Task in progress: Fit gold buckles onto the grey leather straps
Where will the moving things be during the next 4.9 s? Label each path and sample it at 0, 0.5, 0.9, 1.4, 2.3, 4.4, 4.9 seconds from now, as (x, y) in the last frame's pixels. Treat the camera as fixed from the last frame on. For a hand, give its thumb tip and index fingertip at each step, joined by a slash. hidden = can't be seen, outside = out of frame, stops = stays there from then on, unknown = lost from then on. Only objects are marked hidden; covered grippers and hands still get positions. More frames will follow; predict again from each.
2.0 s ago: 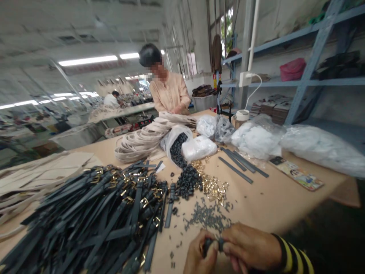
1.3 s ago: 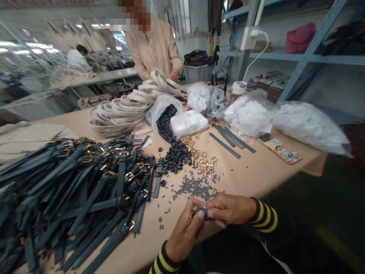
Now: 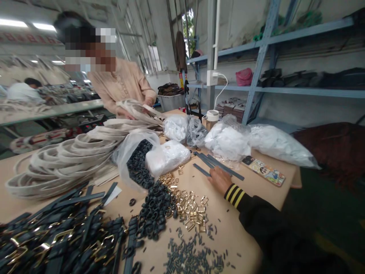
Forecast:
grey leather strap: (208, 174) (206, 210) outside outside outside hidden outside
right hand: (210, 178)/(211, 176) (204, 209)/(206, 213) outside outside outside unknown

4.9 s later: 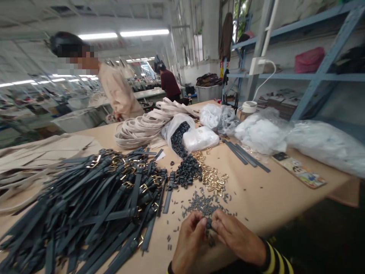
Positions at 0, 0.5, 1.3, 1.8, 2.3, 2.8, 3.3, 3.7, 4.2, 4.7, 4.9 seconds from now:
grey leather strap: (209, 224) (213, 220) (235, 206) (228, 202) (225, 210) (225, 224) (221, 221) (216, 221) (213, 222) (212, 226) (208, 222)
gold buckle: hidden hidden (209, 180) (211, 197) (213, 209) (208, 210) (218, 221) (217, 222) (215, 223) (213, 226) (211, 222)
left hand: (208, 219)/(206, 224) (206, 209)/(210, 220) (212, 185)/(213, 189) (213, 193)/(211, 203) (213, 210)/(213, 213) (208, 206)/(206, 207) (218, 214)/(215, 217) (215, 222)/(217, 220) (215, 222)/(214, 227) (210, 221)/(209, 225) (210, 223)/(210, 224)
right hand: (213, 223)/(213, 230) (214, 222)/(214, 228) (225, 190)/(224, 195) (216, 200)/(214, 197) (217, 211)/(218, 216) (225, 222)/(222, 224) (220, 224)/(220, 218) (220, 225)/(218, 227) (220, 225)/(218, 227) (216, 226)/(218, 228) (211, 226)/(217, 228)

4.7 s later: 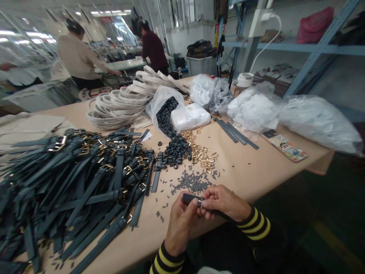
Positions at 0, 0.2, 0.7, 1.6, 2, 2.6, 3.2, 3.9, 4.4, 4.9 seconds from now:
grey leather strap: (198, 202) (195, 199) (198, 217) (185, 192) (184, 191) (193, 191) (196, 203) (201, 209) (199, 206) (203, 209)
gold buckle: (200, 202) (198, 199) (195, 207) (165, 196) (161, 196) (175, 200) (180, 208) (175, 209) (177, 208) (182, 212)
dark leather keeper loop: hidden hidden hidden hidden (172, 164) (186, 198) (193, 205) (198, 209) stops
left hand: (197, 198)/(196, 201) (197, 200)/(197, 201) (196, 213)/(197, 204) (172, 194)/(172, 203) (169, 192)/(168, 203) (182, 200)/(183, 208) (189, 208)/(189, 211) (187, 205)/(186, 214) (188, 203)/(188, 214) (193, 210)/(193, 214)
right hand: (202, 203)/(205, 204) (197, 203)/(203, 203) (198, 213)/(200, 212) (173, 175)/(178, 178) (172, 168)/(175, 167) (187, 200)/(188, 197) (192, 211)/(182, 207) (202, 220)/(196, 212) (200, 215)/(196, 205) (201, 215)/(201, 209)

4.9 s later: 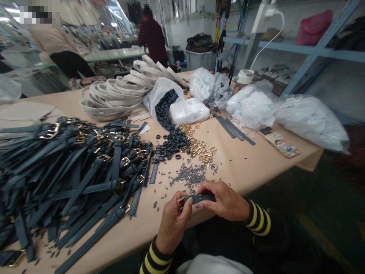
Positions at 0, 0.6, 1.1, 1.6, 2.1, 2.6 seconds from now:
grey leather strap: (201, 199) (200, 198) (201, 207) (201, 208) (204, 206) (204, 209)
gold buckle: (181, 202) (179, 201) (183, 206) (183, 208) (184, 206) (185, 209)
dark leather keeper loop: (197, 199) (195, 198) (198, 206) (200, 208) (201, 206) (202, 210)
left hand: (192, 200)/(192, 204) (190, 200)/(190, 205) (193, 205)/(193, 209) (193, 208)/(193, 211) (195, 204)/(193, 211) (197, 209)/(196, 213)
right hand: (200, 204)/(200, 199) (199, 201)/(199, 199) (199, 210)/(202, 212) (202, 209)/(205, 214) (203, 213)/(202, 205) (203, 215)/(204, 219)

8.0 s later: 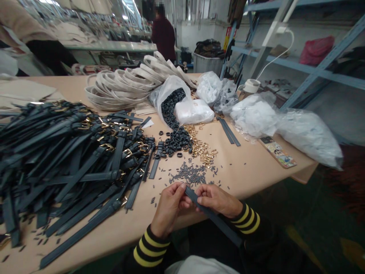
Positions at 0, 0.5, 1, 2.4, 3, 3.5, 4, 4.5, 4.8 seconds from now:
grey leather strap: (211, 214) (208, 207) (208, 205) (199, 204) (206, 183) (203, 185) (203, 195) (203, 190) (214, 173)
dark leather keeper loop: hidden hidden hidden hidden (157, 149) (186, 176) (196, 192) (199, 189) (211, 170)
left hand: (188, 185)/(189, 189) (191, 194)/(195, 192) (173, 184)/(174, 179) (189, 188)/(187, 197) (156, 157)/(160, 159) (186, 177)/(184, 181) (199, 192)/(194, 190) (193, 180)/(193, 191) (197, 164)/(198, 166)
right hand: (196, 200)/(198, 200) (194, 198)/(195, 199) (196, 197)/(197, 200) (194, 202)/(195, 213) (200, 178)/(200, 181) (198, 182)/(199, 190) (203, 196)/(209, 206) (202, 190)/(201, 197) (211, 171)/(212, 177)

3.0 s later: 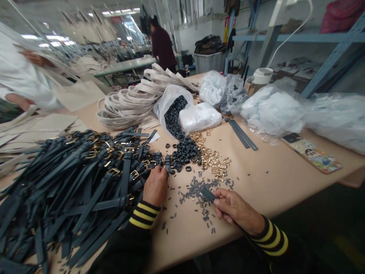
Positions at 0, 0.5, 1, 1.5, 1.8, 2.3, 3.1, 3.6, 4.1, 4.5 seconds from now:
grey leather strap: (221, 205) (218, 210) (219, 224) (219, 215) (230, 191) (244, 191) (229, 204) (230, 205) (225, 205) (231, 225)
dark leather keeper loop: (165, 165) (197, 200) (210, 220) (214, 213) (226, 188) (237, 179) (233, 207) (234, 209) (225, 205) (232, 225)
gold buckle: hidden hidden hidden hidden hidden (213, 161) (220, 212) (217, 207) (215, 208) (212, 208)
left hand: (165, 174)/(168, 176) (197, 202)/(194, 205) (214, 220)/(208, 217) (205, 203)/(207, 216) (208, 181)/(210, 183) (216, 166)/(216, 169) (219, 206)/(217, 216) (218, 210)/(221, 211) (217, 209)/(217, 205) (211, 206)/(210, 206)
right hand: (213, 200)/(214, 202) (211, 207)/(213, 217) (219, 225)/(227, 239) (217, 216)/(217, 224) (226, 190)/(228, 196) (234, 176)/(235, 183) (218, 210)/(221, 215) (221, 209)/(225, 214) (225, 206)/(220, 205) (236, 227)/(226, 223)

